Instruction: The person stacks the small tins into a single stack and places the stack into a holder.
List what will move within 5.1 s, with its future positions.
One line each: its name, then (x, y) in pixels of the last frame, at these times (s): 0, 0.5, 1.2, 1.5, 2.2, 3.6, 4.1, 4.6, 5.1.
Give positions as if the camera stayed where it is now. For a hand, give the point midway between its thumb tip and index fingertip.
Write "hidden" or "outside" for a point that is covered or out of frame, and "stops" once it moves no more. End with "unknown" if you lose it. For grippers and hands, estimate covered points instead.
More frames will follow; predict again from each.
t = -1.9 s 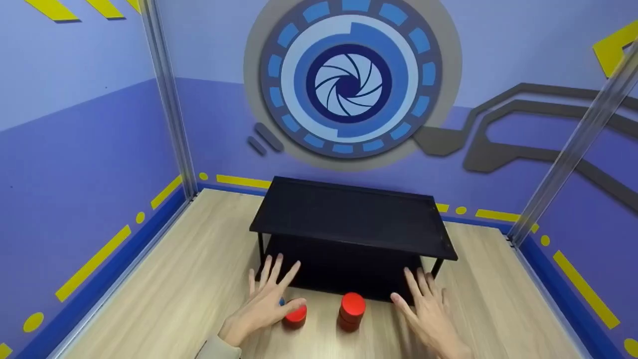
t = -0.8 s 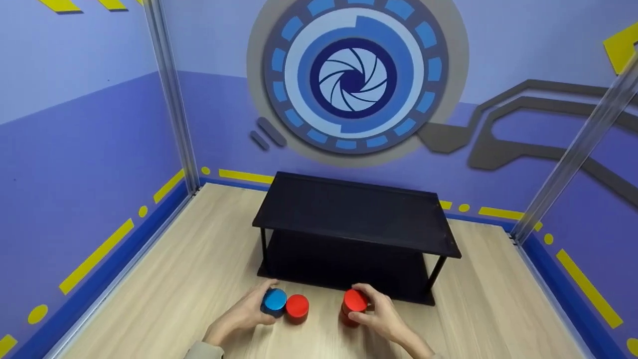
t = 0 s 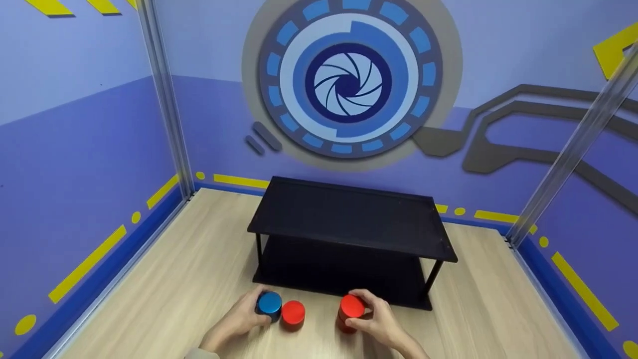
small blue tin: (269, 305) (272, 294) (293, 285) (303, 285) (328, 282) (358, 299) stops
left hand: (277, 308) (278, 298) (298, 289) (307, 288) (333, 287) (359, 302) (359, 301) (332, 299) (304, 315)

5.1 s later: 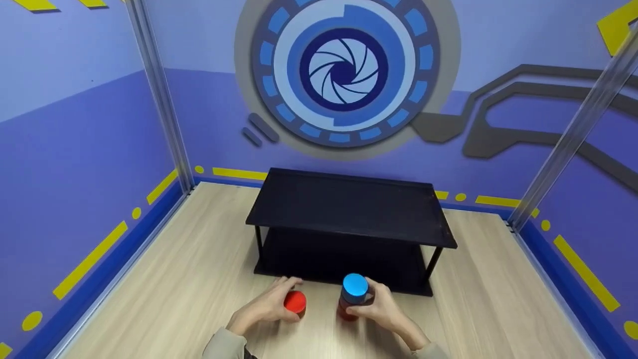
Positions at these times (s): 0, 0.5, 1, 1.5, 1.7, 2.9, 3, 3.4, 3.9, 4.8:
small red tin: (295, 304) (295, 303) (307, 289) (319, 274) (324, 270) (356, 276) stops
left hand: (305, 304) (303, 306) (315, 293) (328, 279) (334, 275) (366, 279) stops

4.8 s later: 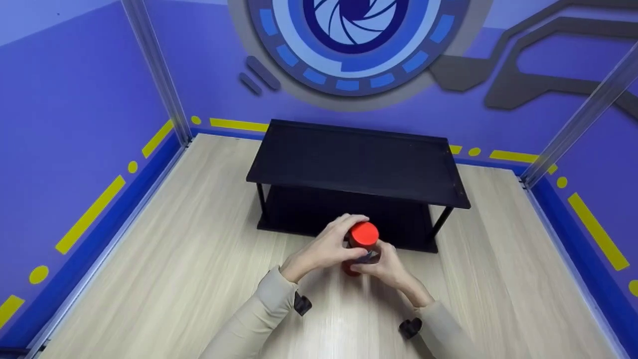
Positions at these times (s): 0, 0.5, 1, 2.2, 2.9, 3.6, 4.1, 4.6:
small blue tin: (364, 258) (364, 258) (364, 258) (364, 258) (364, 258) (362, 251) (361, 250) (361, 243)
left hand: (372, 239) (372, 239) (370, 238) (370, 238) (356, 259) stops

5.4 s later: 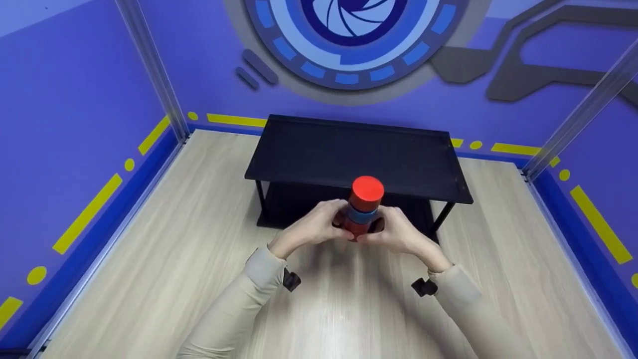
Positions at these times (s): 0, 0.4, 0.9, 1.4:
small blue tin: (363, 212) (366, 194) (371, 178) (375, 154)
small red tin: (367, 193) (371, 173) (378, 154) (382, 130)
short stack of red tins: (358, 228) (361, 211) (365, 197) (369, 173)
left hand: (358, 229) (358, 213) (364, 200) (368, 178)
right hand: (362, 232) (362, 218) (367, 204) (371, 181)

